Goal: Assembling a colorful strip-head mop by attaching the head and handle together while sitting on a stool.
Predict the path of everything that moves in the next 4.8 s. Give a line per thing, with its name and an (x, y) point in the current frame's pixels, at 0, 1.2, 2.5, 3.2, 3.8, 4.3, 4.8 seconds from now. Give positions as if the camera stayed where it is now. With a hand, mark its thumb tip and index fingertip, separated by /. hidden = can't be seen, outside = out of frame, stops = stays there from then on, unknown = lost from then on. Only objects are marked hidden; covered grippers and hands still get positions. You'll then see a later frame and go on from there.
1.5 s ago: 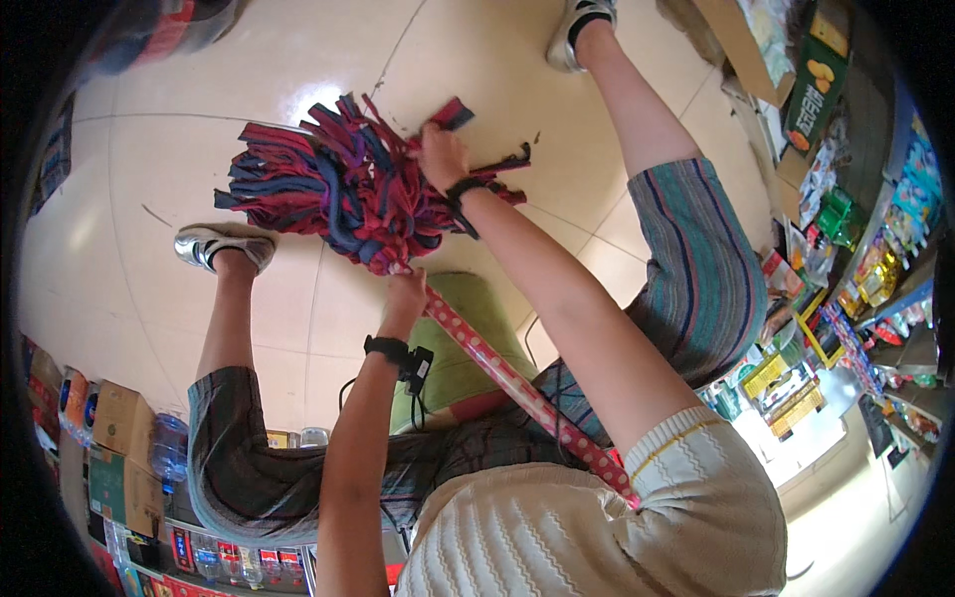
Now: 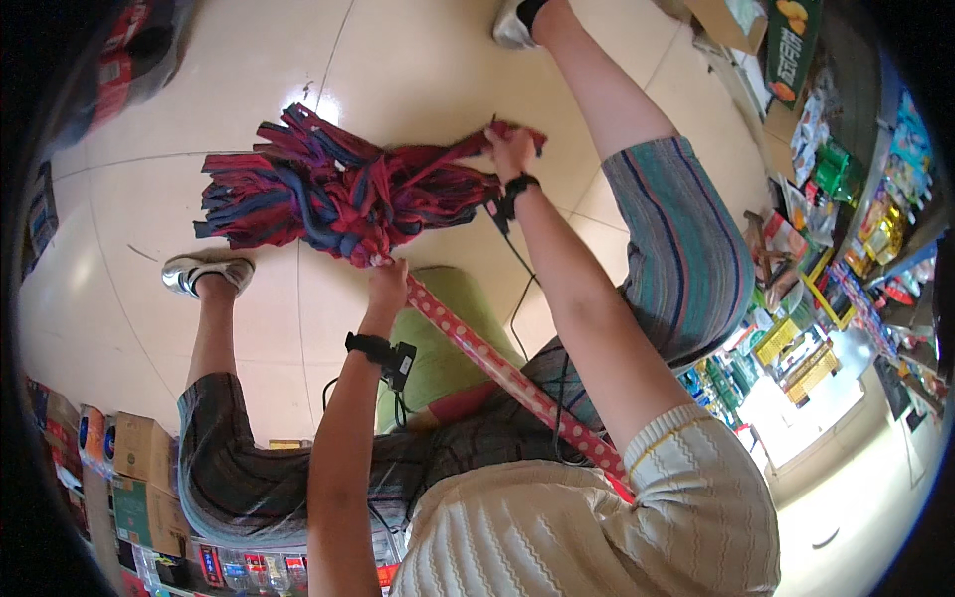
red and blue strip mop with pink polka-dot handle: (384, 263) (374, 255) (400, 247) (398, 245) (396, 246) (398, 248) (401, 241)
left hand: (404, 270)/(401, 271) (399, 262)/(391, 264) (428, 257)/(417, 261) (429, 252)/(422, 254) (427, 255)/(418, 258) (422, 232)/(435, 235) (416, 232)/(427, 243)
right hand: (484, 130)/(501, 135) (472, 111)/(488, 117) (446, 85)/(472, 81) (303, 89)/(320, 93) (396, 49)/(414, 46) (290, 174)/(294, 176) (344, 175)/(348, 169)

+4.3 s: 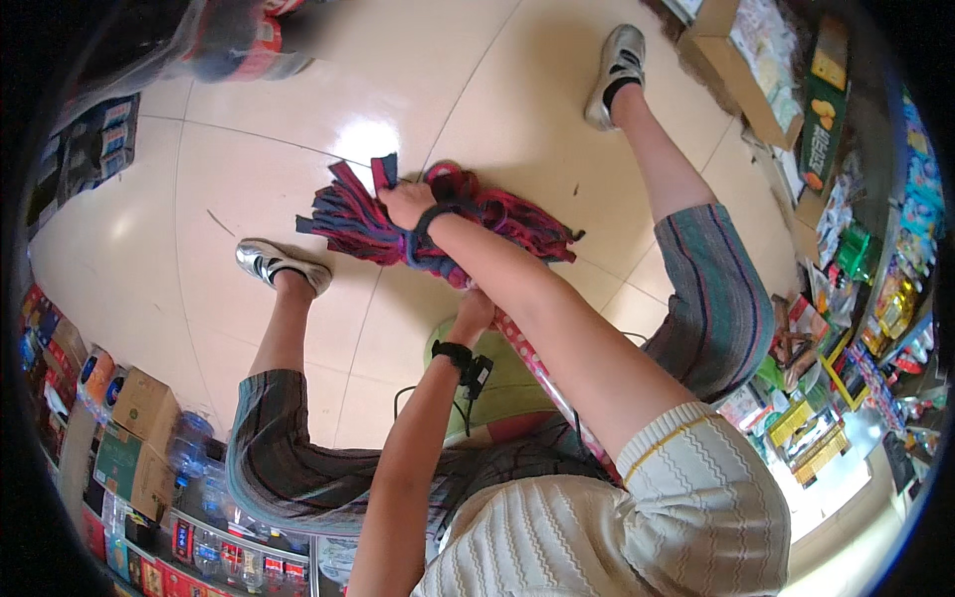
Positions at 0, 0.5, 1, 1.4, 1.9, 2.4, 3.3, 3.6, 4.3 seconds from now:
red and blue strip mop with pink polka-dot handle: (472, 290) (475, 284) (446, 305) (423, 316) (433, 318) (440, 320) (464, 322) stops
left hand: (496, 280)/(505, 285) (491, 278)/(498, 290) (468, 299)/(472, 302) (445, 310)/(440, 305) (417, 289)/(376, 260) (438, 311)/(381, 279) (400, 290)/(370, 291) (445, 275)/(409, 248) (403, 267)/(368, 256)
right hand: (386, 199)/(387, 202) (437, 213)/(439, 209) (461, 228)/(460, 215) (449, 212)/(446, 194) (428, 193)/(419, 173) (397, 213)/(383, 194) (436, 241)/(431, 192) (372, 214)/(376, 158) (373, 251)/(360, 203)

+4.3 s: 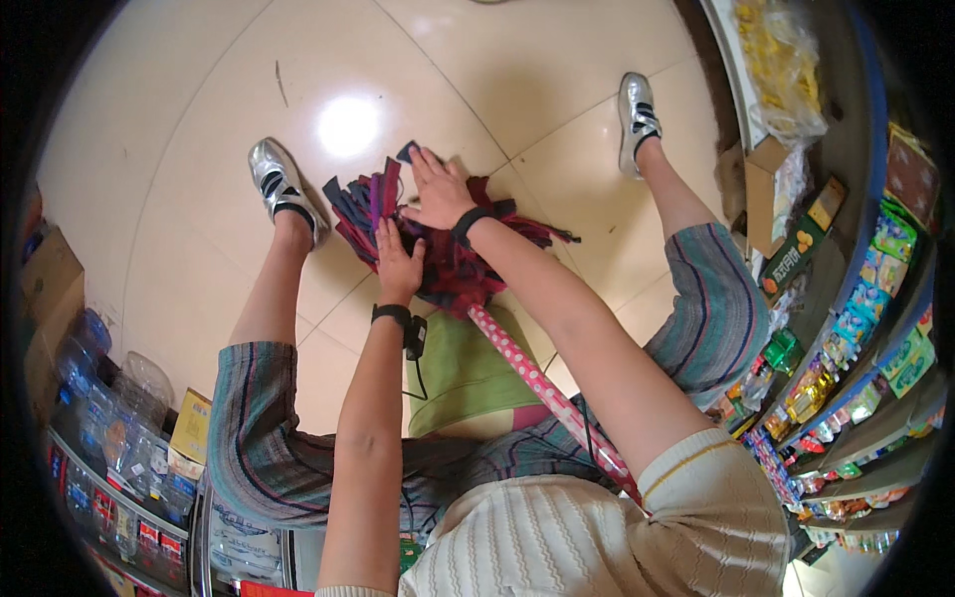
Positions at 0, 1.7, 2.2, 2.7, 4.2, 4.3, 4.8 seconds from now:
red and blue strip mop with pink polka-dot handle: (475, 309) (434, 275) (404, 240) (379, 220) (377, 218) (377, 216) (362, 223)
left hand: (422, 240)/(388, 216) (370, 176)/(330, 156) (314, 155)/(274, 148) (297, 150)/(261, 140) (302, 152)/(267, 136) (301, 148)/(266, 132) (292, 156)/(258, 139)
right hand: (406, 212)/(414, 160) (397, 188)/(407, 138) (294, 125)/(300, 74) (298, 130)/(300, 82) (462, 169)/(490, 137) (454, 159)/(485, 126) (416, 144)/(432, 105)

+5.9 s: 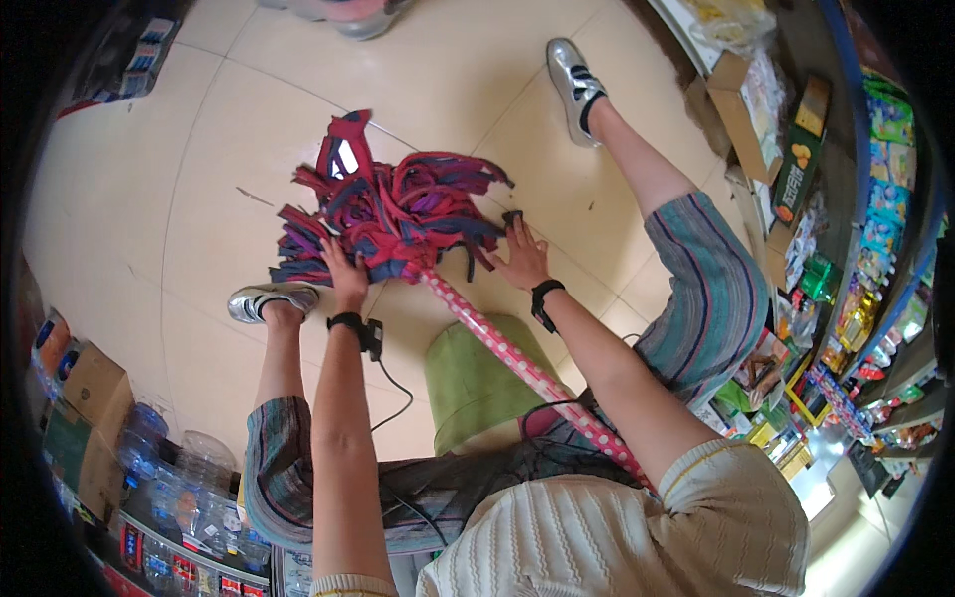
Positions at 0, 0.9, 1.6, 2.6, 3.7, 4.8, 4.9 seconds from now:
red and blue strip mop with pink polka-dot handle: (430, 275) (489, 269) (475, 274) (484, 266) (467, 264) (486, 263) (468, 270)
left hand: (359, 251)/(332, 234) (477, 276)/(440, 227) (473, 263)/(412, 230) (492, 258)/(429, 225) (470, 256)/(412, 224) (493, 252)/(430, 224) (475, 257)/(411, 232)
right hand: (489, 258)/(510, 224) (551, 188)/(577, 176) (523, 236)/(552, 220) (534, 219)/(568, 200) (523, 218)/(555, 194) (545, 195)/(572, 179) (521, 221)/(545, 207)

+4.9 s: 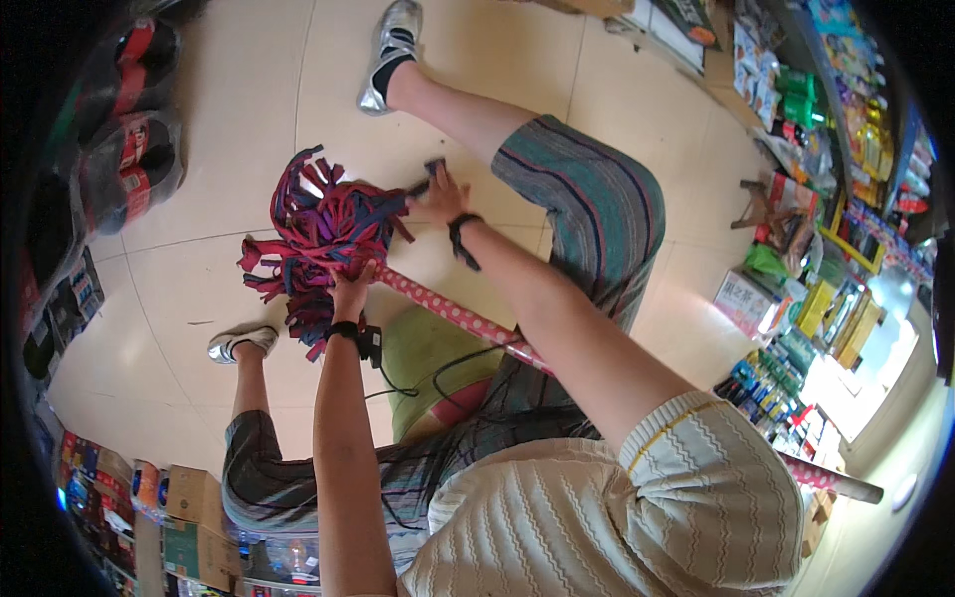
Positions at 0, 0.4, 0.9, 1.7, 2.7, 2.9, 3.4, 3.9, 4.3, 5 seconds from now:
red and blue strip mop with pink polka-dot handle: (380, 272) (381, 268) (401, 248) (393, 259) (385, 274) (392, 263) (392, 270) (398, 264) (391, 265) (399, 278)
left hand: (374, 260)/(325, 262) (379, 264)/(330, 258) (434, 262)/(436, 258) (431, 269)/(430, 270) (414, 278)/(409, 281) (421, 270)/(418, 274) (419, 277)/(418, 283) (425, 271)/(422, 275) (420, 270)/(419, 278) (465, 247)/(470, 250)
right hand: (403, 203)/(432, 171) (399, 185)/(435, 154) (430, 153)/(445, 169) (435, 188)/(454, 187) (436, 249)/(426, 222) (442, 177)/(456, 142) (382, 170)/(387, 126) (369, 143)/(392, 104) (403, 167)/(417, 148) (595, 356)/(575, 329)

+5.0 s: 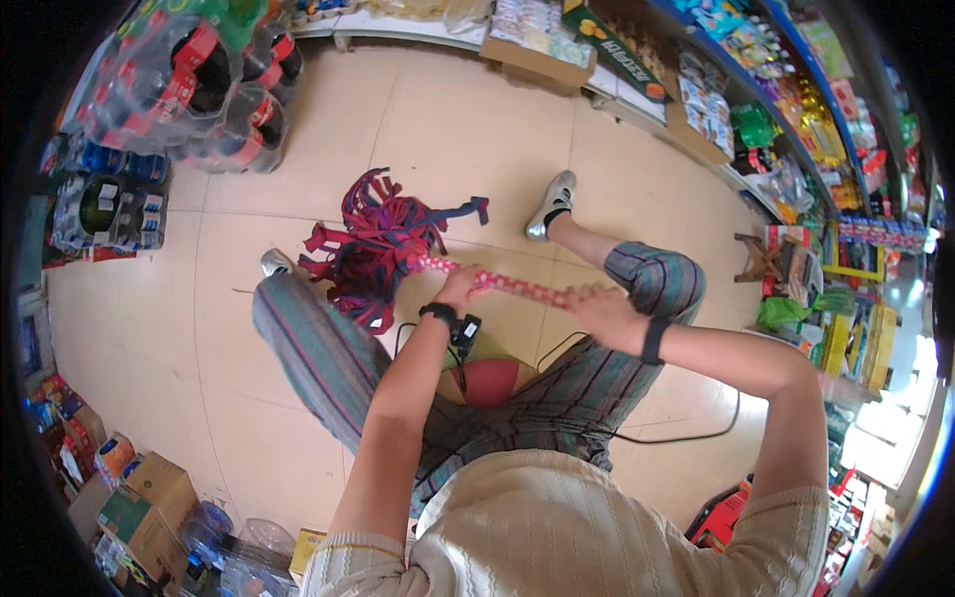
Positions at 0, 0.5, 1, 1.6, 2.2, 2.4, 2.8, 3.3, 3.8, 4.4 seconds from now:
red and blue strip mop with pink polka-dot handle: (427, 263) (518, 231) (453, 183) (478, 208) (370, 247) (279, 247) (302, 243) (407, 255) (216, 283) (399, 234)
left hand: (481, 263)/(485, 267) (561, 239)/(565, 247) (474, 203)/(468, 196) (587, 243)/(577, 221) (481, 247)/(474, 236) (356, 235)/(345, 231) (415, 242)/(400, 239) (561, 247)/(538, 243) (305, 262)/(287, 252) (568, 248)/(561, 248)
right hand: (592, 316)/(569, 288) (783, 379)/(770, 333) (700, 293)/(676, 260) (759, 292)/(743, 252) (668, 262)/(644, 224) (510, 247)/(480, 222) (560, 266)/(528, 238) (730, 268)/(705, 228) (388, 271)/(368, 251) (715, 296)/(696, 246)

